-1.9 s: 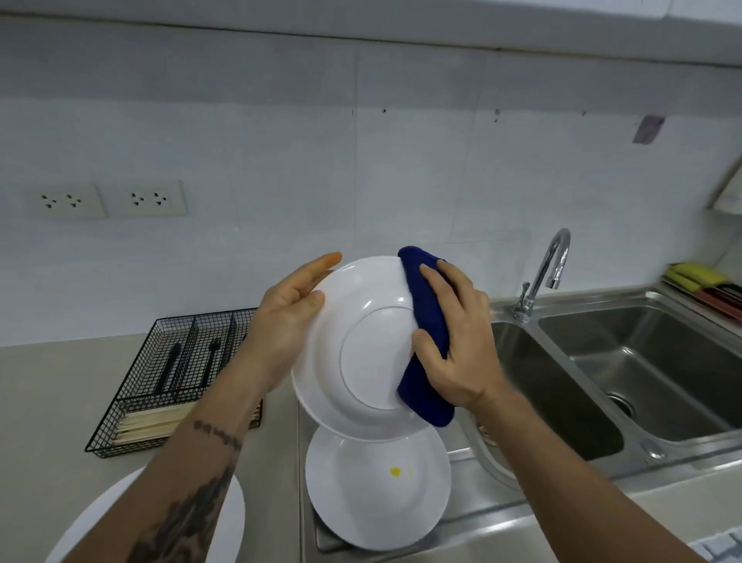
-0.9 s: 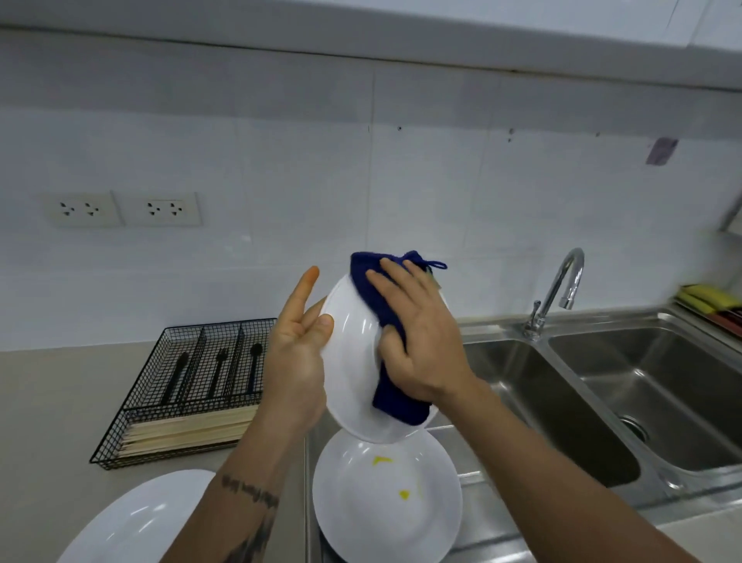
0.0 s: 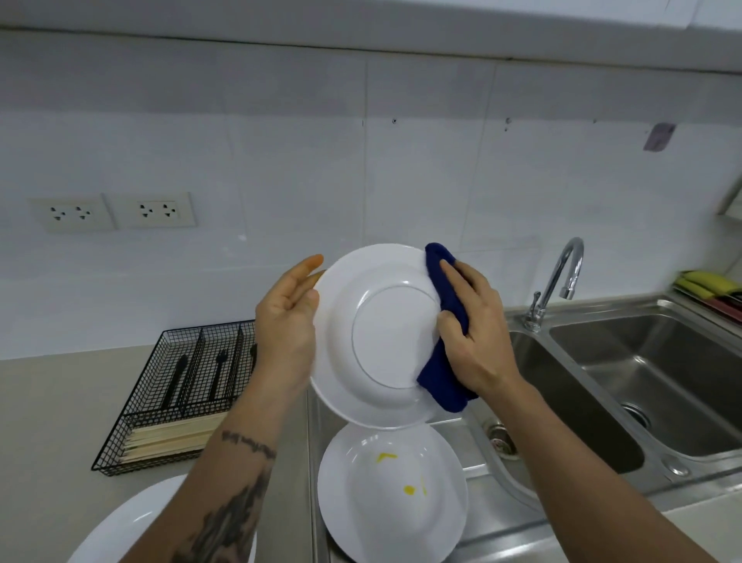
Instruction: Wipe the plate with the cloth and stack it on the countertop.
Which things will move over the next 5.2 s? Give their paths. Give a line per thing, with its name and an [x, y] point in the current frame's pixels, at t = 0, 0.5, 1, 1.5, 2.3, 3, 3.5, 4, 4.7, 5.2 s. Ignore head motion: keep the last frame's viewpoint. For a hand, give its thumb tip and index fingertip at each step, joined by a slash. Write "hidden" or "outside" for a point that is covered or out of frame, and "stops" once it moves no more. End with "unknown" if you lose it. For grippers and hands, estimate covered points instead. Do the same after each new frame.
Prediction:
dark blue cloth: [446, 331] [402, 346] [419, 331] [433, 370] [435, 351] [418, 371] [392, 420] [398, 412] [292, 494] [287, 494]
white plate: [386, 337] [401, 329] [388, 355] [384, 346] [379, 363] [364, 356] [345, 362] [373, 404] [266, 479] outside
left hand: [313, 297]/[322, 259] [334, 313]/[327, 265] [330, 317]/[320, 273] [317, 313]/[303, 278] [339, 325]/[344, 284] [323, 323]/[333, 286] [286, 363]/[268, 317] [305, 378]/[292, 336] [170, 485]/[146, 454] outside
right hand: [449, 312]/[445, 260] [392, 380]/[382, 313] [420, 309]/[404, 266] [442, 360]/[448, 306] [434, 315]/[428, 274] [418, 330]/[404, 316] [393, 383]/[368, 360] [370, 391]/[352, 360] [273, 518]/[233, 464] [277, 472]/[234, 449]

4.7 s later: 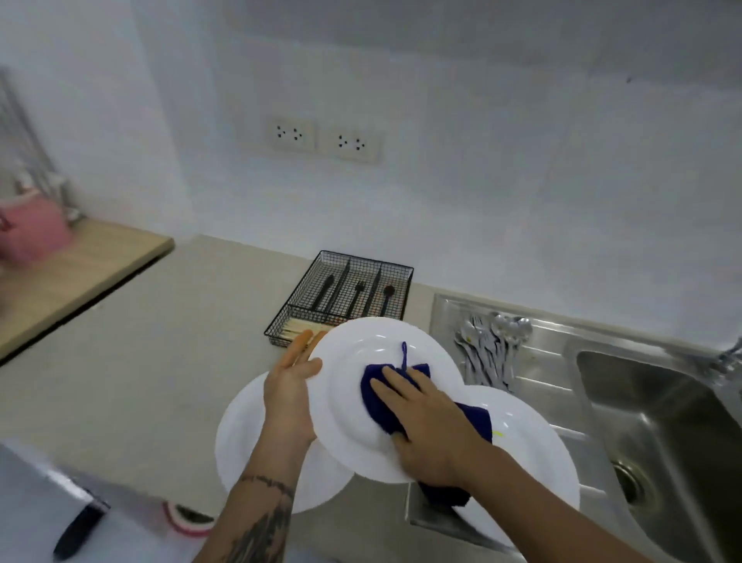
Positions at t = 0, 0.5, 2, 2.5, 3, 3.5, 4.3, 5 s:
dark blue cloth: [415, 418] [407, 417] [553, 460] [574, 479] [562, 484] [520, 417] [527, 370] [536, 380]
white plate: [386, 398] [295, 423] [287, 425] stops
white plate: [504, 462] [504, 462] [501, 463] [505, 464] [505, 455] [539, 440] [519, 400] [523, 393]
left hand: [327, 366]/[312, 337] [224, 420]/[212, 388] [451, 427]/[436, 396] [452, 437]/[436, 385] [439, 412]/[427, 371] [467, 383]/[455, 346] [458, 347]/[448, 314] [462, 341]/[455, 309]
right hand: [394, 429]/[373, 372] [404, 395]/[373, 362] [554, 435]/[527, 402] [574, 450]/[544, 414] [561, 456]/[540, 417] [512, 412]/[508, 375] [517, 374]/[539, 325] [531, 344]/[559, 302]

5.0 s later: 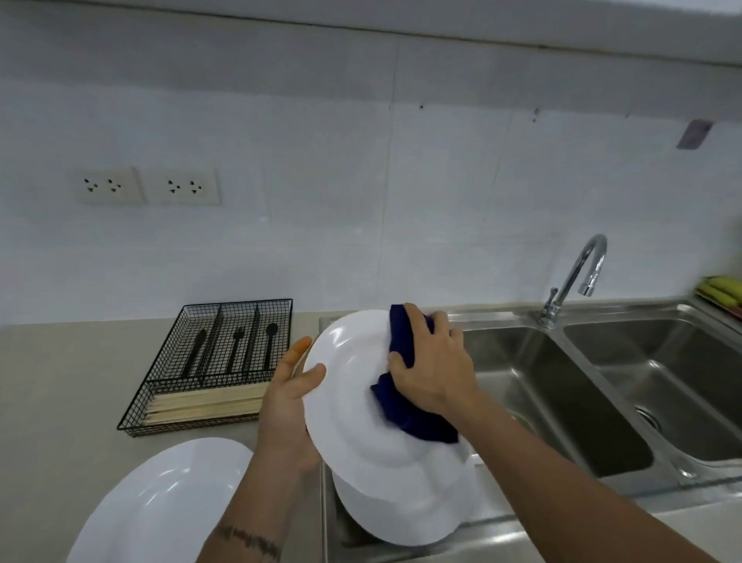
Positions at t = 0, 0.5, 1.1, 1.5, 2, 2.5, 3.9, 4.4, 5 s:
dark blue cloth: [408, 381] [414, 375] [368, 423] [397, 384] [379, 331] [388, 371] [452, 356] [484, 335] [448, 333]
white plate: [388, 404] [398, 416] [392, 360] [365, 367] [407, 370] [386, 367] [376, 337] [408, 367] [404, 370]
left hand: [329, 370]/[319, 338] [363, 354]/[360, 307] [335, 327]/[323, 303] [310, 340]/[297, 318] [341, 332]/[330, 311] [323, 329]/[310, 311] [319, 319]/[320, 294] [353, 314]/[363, 282] [346, 324]/[338, 288]
right hand: [396, 350]/[410, 304] [405, 355]/[413, 299] [353, 388]/[349, 339] [392, 337]/[404, 321] [359, 371]/[365, 312] [362, 410]/[370, 352] [449, 356]/[432, 326] [476, 331]/[472, 293] [451, 356]/[446, 300]

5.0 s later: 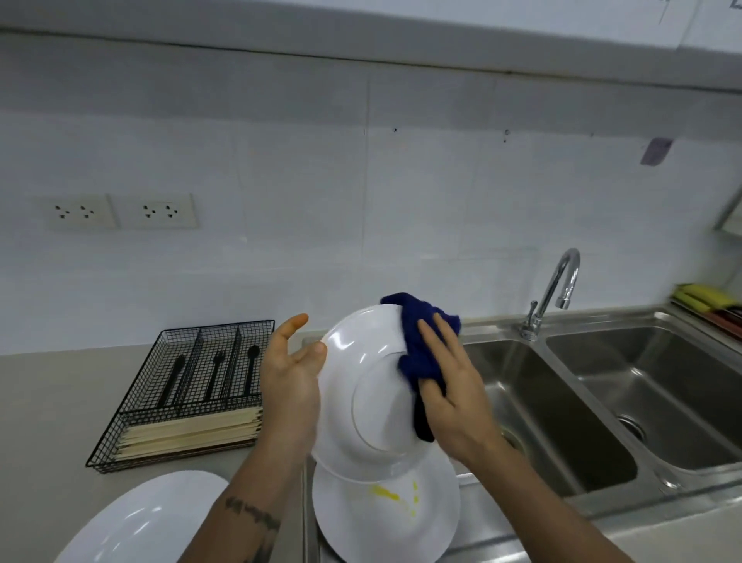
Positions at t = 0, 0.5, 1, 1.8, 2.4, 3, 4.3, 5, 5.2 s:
dark blue cloth: [423, 354] [428, 358] [377, 315] [373, 329] [397, 376] [359, 315] [415, 345] [374, 418] [400, 417]
white plate: [380, 394] [370, 350] [385, 350] [369, 333] [349, 345] [371, 342] [342, 357] [326, 370] [328, 397]
left hand: [321, 348]/[312, 312] [298, 324]/[288, 299] [324, 328]/[318, 299] [304, 316]/[296, 293] [279, 334]/[274, 315] [330, 318]/[332, 295] [302, 317]/[305, 283] [269, 363]/[253, 323] [271, 392]/[262, 350]
right hand: [426, 378]/[421, 320] [423, 369]/[440, 319] [363, 358]/[359, 303] [349, 374]/[344, 323] [398, 361]/[413, 324] [351, 352]/[336, 312] [411, 321]/[391, 293] [379, 424]/[348, 389] [404, 415]/[377, 389]

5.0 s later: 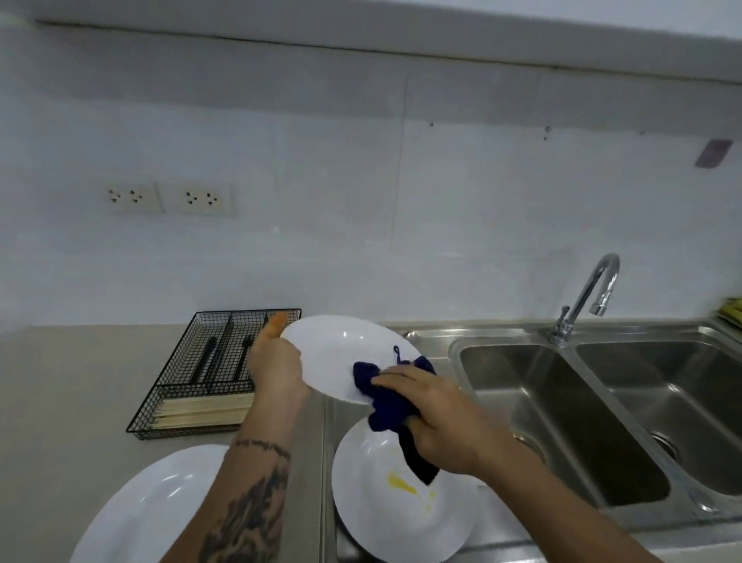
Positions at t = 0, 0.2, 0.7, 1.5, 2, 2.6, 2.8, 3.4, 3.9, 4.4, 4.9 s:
dark blue cloth: [398, 409] [422, 411] [323, 422] [286, 469] [301, 464] [402, 428] [439, 441] [431, 456] [395, 483] [388, 393] [338, 382]
white plate: [351, 359] [351, 386] [337, 424] [165, 541] [170, 546] [162, 546] stops
white plate: [405, 488] [405, 488] [405, 488] [405, 488] [405, 488] [405, 488] [401, 484] [395, 472] [393, 473] [349, 421] [361, 415]
left hand: [298, 348]/[285, 308] [299, 376]/[292, 335] [267, 407]/[262, 373] outside/[63, 531] outside/[60, 554] [328, 465]/[323, 439] [352, 476]/[342, 440] [339, 454]/[323, 415] [335, 437]/[325, 400] [289, 384]/[268, 349] [302, 376]/[297, 340]
right hand: [402, 415]/[373, 379] [427, 409]/[401, 381] [313, 455]/[310, 392] [292, 460]/[272, 436] [308, 452]/[292, 430] [414, 422]/[400, 396] [448, 435]/[433, 413] [449, 468]/[426, 441] [401, 514]/[379, 469] [385, 422]/[388, 377] [338, 413]/[336, 359]

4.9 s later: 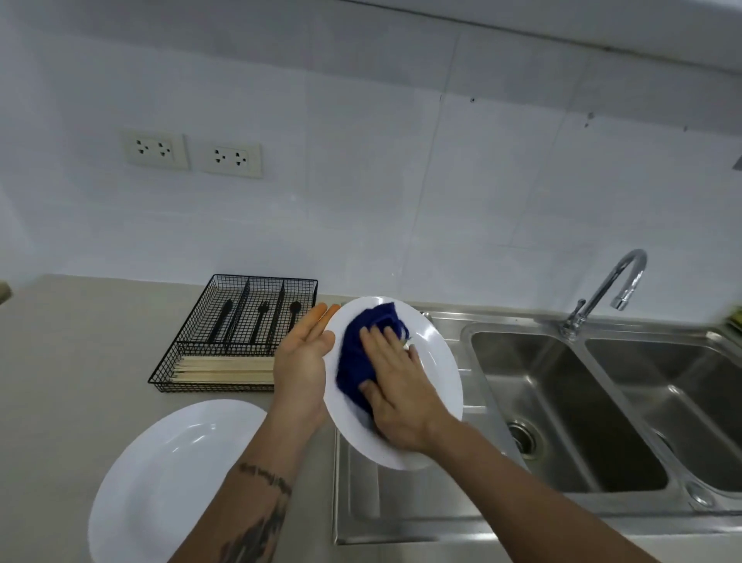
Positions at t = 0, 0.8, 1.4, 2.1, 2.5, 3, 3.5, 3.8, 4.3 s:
dark blue cloth: [366, 351] [395, 350] [403, 329] [391, 291] [427, 333] [474, 331] [413, 407] [421, 359] [406, 340]
white plate: [392, 382] [386, 374] [400, 362] [405, 365] [414, 404] [436, 370] [430, 346] [431, 363] [397, 336]
left hand: [332, 341]/[328, 306] [325, 333]/[319, 298] [330, 325]/[324, 294] [327, 325]/[325, 291] [348, 333]/[354, 296] [389, 317]/[383, 271] [369, 306]/[359, 278] [374, 316]/[361, 284] [336, 294]/[327, 265]
right hand: [366, 380]/[365, 328] [390, 368]/[393, 331] [396, 350]/[397, 312] [386, 316]/[388, 265] [433, 331]/[431, 282] [481, 340]/[494, 291] [406, 400]/[410, 354] [420, 360]/[418, 316] [391, 384]/[384, 329]

